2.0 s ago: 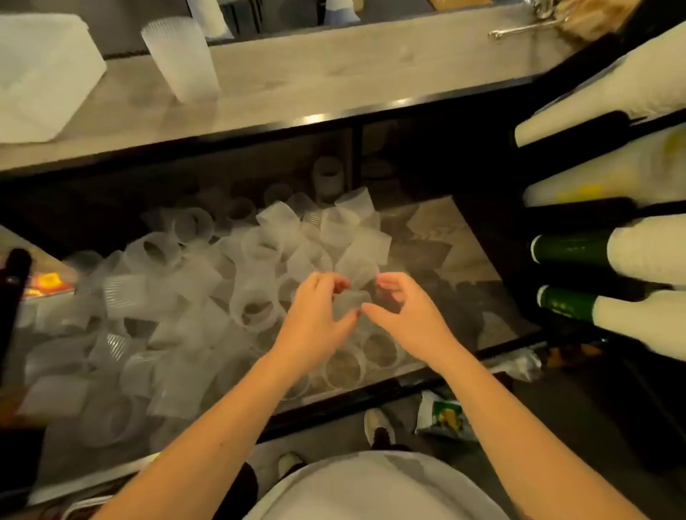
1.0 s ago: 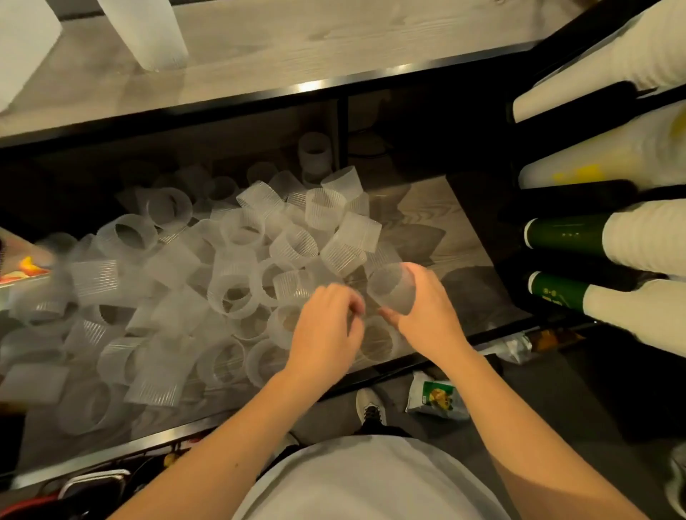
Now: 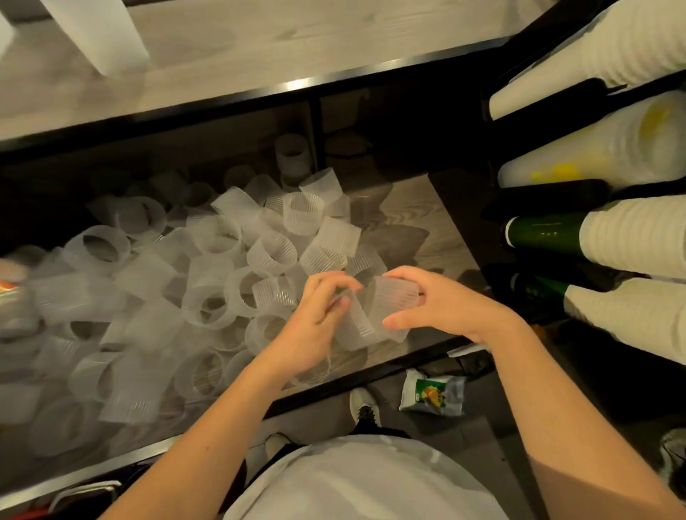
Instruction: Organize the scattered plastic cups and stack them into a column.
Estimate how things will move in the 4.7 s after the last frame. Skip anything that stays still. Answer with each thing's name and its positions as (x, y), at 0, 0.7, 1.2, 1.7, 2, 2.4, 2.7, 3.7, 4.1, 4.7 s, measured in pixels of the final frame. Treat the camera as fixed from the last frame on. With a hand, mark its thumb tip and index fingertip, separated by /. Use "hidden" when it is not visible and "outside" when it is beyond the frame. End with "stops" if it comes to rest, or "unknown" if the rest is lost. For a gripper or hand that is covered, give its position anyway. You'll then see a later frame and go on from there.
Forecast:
stack of clear ribbed plastic cups: (393, 305) (313, 342) (302, 346) (287, 354) (277, 352) (324, 335) (343, 352) (288, 370) (287, 356) (304, 346)
clear ribbed plastic cup: hidden (229, 381) (230, 384) (230, 349) hidden hidden hidden hidden hidden hidden
clear ribbed plastic cup: hidden hidden hidden hidden hidden (297, 372) (307, 354) hidden hidden hidden
clear ribbed plastic cup: hidden hidden hidden hidden (243, 374) (243, 374) (243, 374) (247, 368) (248, 375) (280, 345)
left hand: (345, 297)/(364, 288) (285, 324)/(275, 313) (246, 338)/(238, 346) (259, 355)/(244, 346) (265, 380)/(270, 356) (301, 410)/(287, 379) (300, 403)/(298, 389) (270, 424)/(256, 404) (240, 389)/(249, 385) (255, 328)/(281, 322)
right hand: (383, 325)/(376, 285) (304, 380)/(307, 327) (284, 377)/(308, 331) (265, 388)/(293, 329) (276, 381)/(287, 315) (302, 361)/(329, 310) (326, 385)/(341, 320) (271, 400)/(288, 341) (271, 387)/(284, 330) (282, 381)/(298, 321)

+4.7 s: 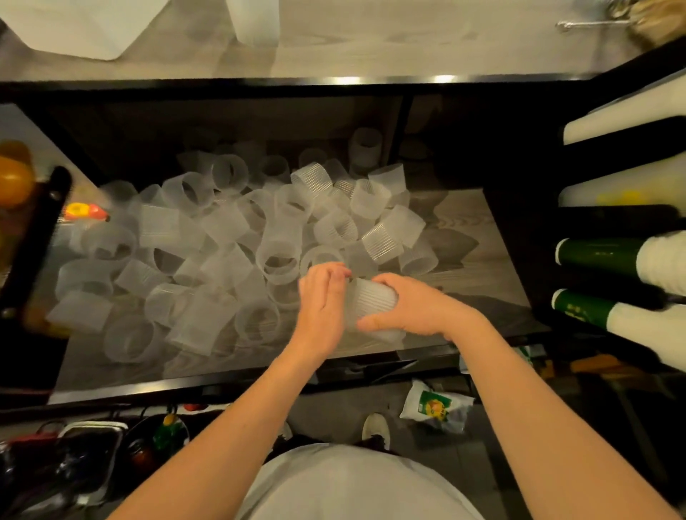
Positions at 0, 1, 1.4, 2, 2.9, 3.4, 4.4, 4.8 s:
stack of clear ribbed plastic cups: (372, 305) (415, 287) (438, 280) (459, 260) (460, 273) (459, 277) (531, 276) (490, 275)
clear ribbed plastic cup: (322, 265) (377, 260) hidden hidden hidden hidden hidden hidden
clear ribbed plastic cup: (403, 226) (403, 226) (403, 226) (423, 203) hidden hidden hidden hidden
clear ribbed plastic cup: hidden hidden hidden hidden (403, 253) (441, 257) hidden hidden
clear ribbed plastic cup: hidden hidden hidden hidden hidden (481, 230) (500, 224) (484, 255)
left hand: (342, 275)/(358, 279) (362, 238)/(382, 246) (417, 254)/(417, 266) (434, 205)/(418, 195) (402, 268)/(394, 239) (445, 235)/(451, 225) (503, 232)/(505, 222) (489, 243)/(482, 224)
right hand: (355, 327)/(365, 286) (404, 291)/(409, 261) (432, 289)/(433, 249) (444, 264)/(470, 252) (446, 281)/(465, 254) (452, 299)/(452, 255) (519, 273)/(539, 263) (476, 285)/(486, 257)

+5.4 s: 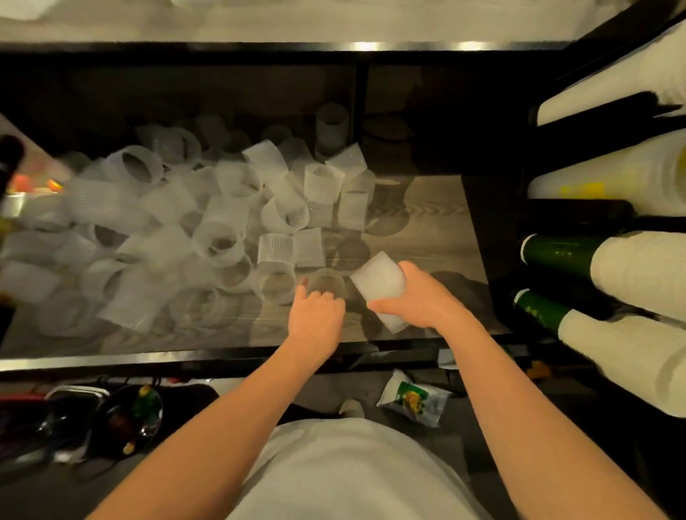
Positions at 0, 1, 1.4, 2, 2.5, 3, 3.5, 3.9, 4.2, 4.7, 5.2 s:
stack of clear ribbed plastic cups: (382, 287) (348, 305) (334, 284) (313, 294) (319, 288) (322, 300) (273, 309) (242, 304) (236, 300) (183, 305) (185, 302)
clear ribbed plastic cup: (324, 287) (296, 290) (267, 279) (254, 248) hidden hidden hidden hidden hidden hidden hidden
clear ribbed plastic cup: hidden hidden hidden hidden hidden (280, 313) (247, 308) hidden hidden hidden hidden
clear ribbed plastic cup: (197, 309) (197, 309) (197, 309) (197, 309) (197, 309) (197, 309) (197, 309) (194, 310) (195, 324) hidden hidden
clear ribbed plastic cup: (134, 300) (134, 300) (134, 300) (134, 300) (134, 300) (134, 300) (134, 300) (134, 300) (134, 300) (129, 298) (116, 313)
left hand: (329, 315)/(338, 308) (299, 276)/(307, 271) (259, 270)/(265, 266) (258, 245)/(245, 203) (280, 283)/(275, 260) (287, 321)/(284, 311) (224, 283)/(247, 271) (200, 333)/(199, 326) (193, 326)/(165, 284) (107, 310)/(99, 309) (75, 336)/(76, 315)
right hand: (367, 306)/(390, 273) (345, 328)/(327, 273) (324, 305)/(326, 253) (304, 304)/(304, 266) (303, 301)/(314, 261) (310, 315)/(322, 272) (261, 333)/(265, 277) (228, 319)/(249, 277) (228, 320)/(232, 275) (166, 317)/(187, 278) (167, 314)/(195, 271)

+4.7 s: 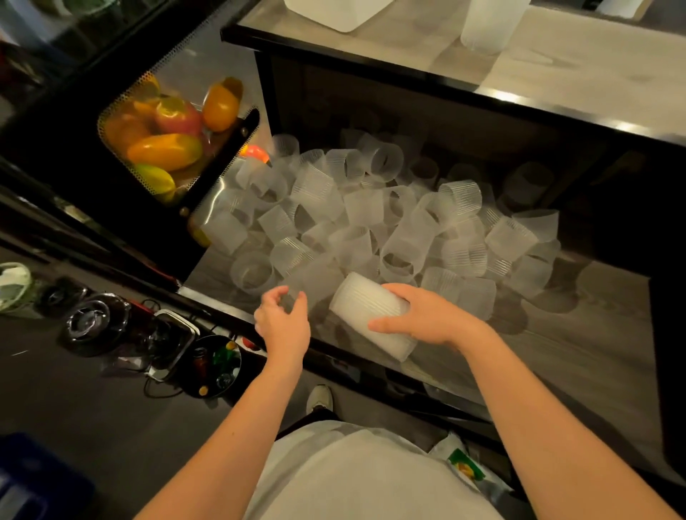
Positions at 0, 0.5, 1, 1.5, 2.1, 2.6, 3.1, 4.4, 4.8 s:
stack of clear ribbed plastic cups: (373, 315) (365, 310) (369, 314) (377, 320) (389, 330) (387, 337) (355, 311) (327, 300) (310, 308)
clear ribbed plastic cup: (311, 283) (299, 293) (324, 305) (335, 295) (359, 295) hidden hidden hidden hidden
clear ribbed plastic cup: hidden hidden hidden hidden hidden (325, 303) (327, 285) hidden hidden
clear ribbed plastic cup: (290, 256) (290, 256) (290, 256) (290, 256) (290, 256) (290, 256) (290, 256) (291, 259) (283, 283)
left hand: (302, 290)/(294, 286) (273, 302)/(281, 285) (310, 290)/(313, 285) (323, 284)/(306, 271) (347, 302)/(335, 302) (311, 293)/(316, 280) (312, 271)/(320, 261) (291, 266)/(281, 260) (280, 265)/(289, 278)
right hand: (367, 324)/(375, 288) (356, 317)/(375, 282) (365, 332)/(362, 287) (375, 341)/(376, 282) (384, 351)/(395, 301) (380, 357)/(384, 300) (338, 331)/(348, 273) (308, 313)/(332, 269) (293, 325)/(309, 268)

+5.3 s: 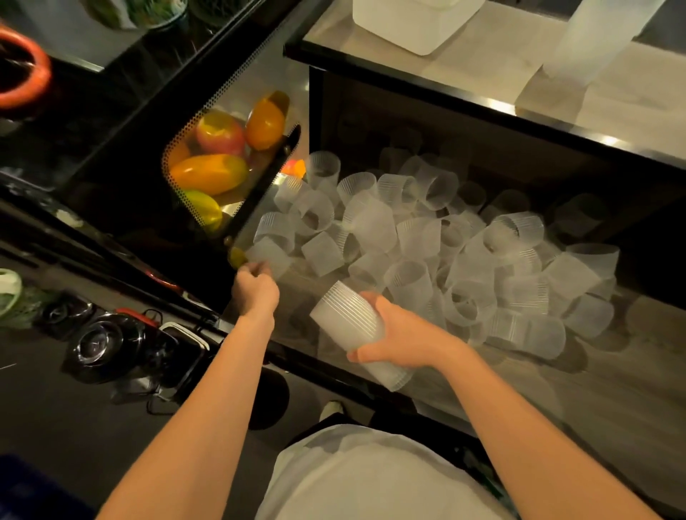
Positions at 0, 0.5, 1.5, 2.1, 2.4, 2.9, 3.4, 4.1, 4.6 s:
stack of clear ribbed plastic cups: (359, 333) (373, 325) (366, 306) (379, 298) (373, 296) (392, 331) (455, 355) (563, 375) (561, 405)
clear ribbed plastic cup: (267, 257) (319, 292) hidden hidden hidden hidden hidden hidden hidden
clear ribbed plastic cup: (323, 254) (323, 254) (323, 274) hidden hidden hidden hidden hidden hidden
clear ribbed plastic cup: (311, 212) (311, 212) (311, 212) (309, 202) (321, 226) (341, 273) hidden hidden hidden
clear ribbed plastic cup: hidden hidden hidden hidden hidden hidden hidden (494, 320) (521, 344)
left hand: (261, 264)/(260, 261) (306, 264)/(322, 268) (313, 257)/(327, 242) (295, 208)/(291, 196) (327, 219)/(316, 197) (347, 267)/(348, 251) (410, 269)/(430, 267) (491, 308)/(502, 312) (532, 304)/(538, 303)
right hand: (348, 356)/(357, 291) (359, 344)/(357, 282) (359, 330)/(356, 268) (366, 314)/(379, 251) (370, 319)/(367, 255) (377, 346)/(376, 286) (441, 373)/(442, 307) (553, 391)/(553, 322) (554, 427)/(538, 344)

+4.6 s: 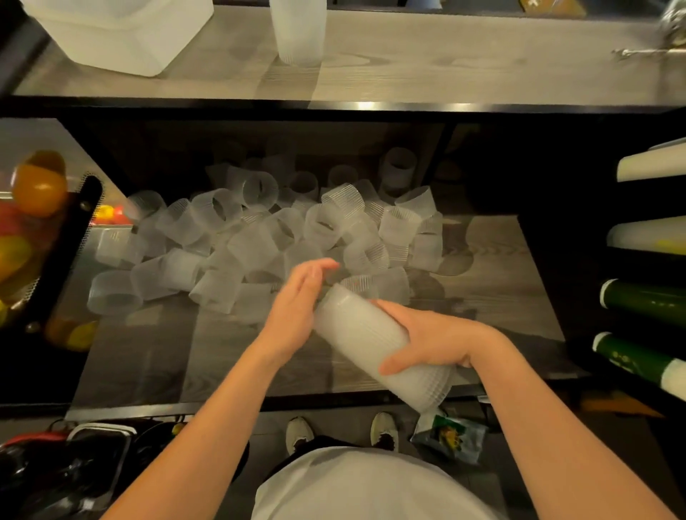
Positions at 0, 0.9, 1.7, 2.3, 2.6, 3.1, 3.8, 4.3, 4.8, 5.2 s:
stack of clear ribbed plastic cups: (381, 347) (397, 337) (456, 310) (434, 303) (434, 292) (424, 298) (417, 301) (427, 291) (456, 257) (436, 231)
clear ribbed plastic cup: (343, 204) (343, 204) (343, 204) (343, 204) (343, 204) (349, 171) (363, 226) hidden hidden hidden
clear ribbed plastic cup: hidden hidden hidden hidden hidden hidden (332, 210) (330, 214) (376, 162) (380, 164)
left hand: (326, 271)/(340, 267) (376, 299)/(365, 272) (396, 276)/(400, 225) (399, 243)/(409, 231) (350, 218)/(338, 181) (360, 181)/(340, 153) (366, 237)/(371, 241) (346, 217)/(303, 181) (387, 197)/(394, 121) (376, 216)/(419, 135)
right hand: (378, 370)/(358, 301) (387, 359)/(387, 286) (448, 327)/(453, 273) (426, 312)/(404, 272) (423, 298)/(427, 263) (411, 304)/(423, 264) (406, 317)/(414, 258) (412, 306)/(429, 250) (441, 268)/(439, 222) (433, 214)/(409, 190)

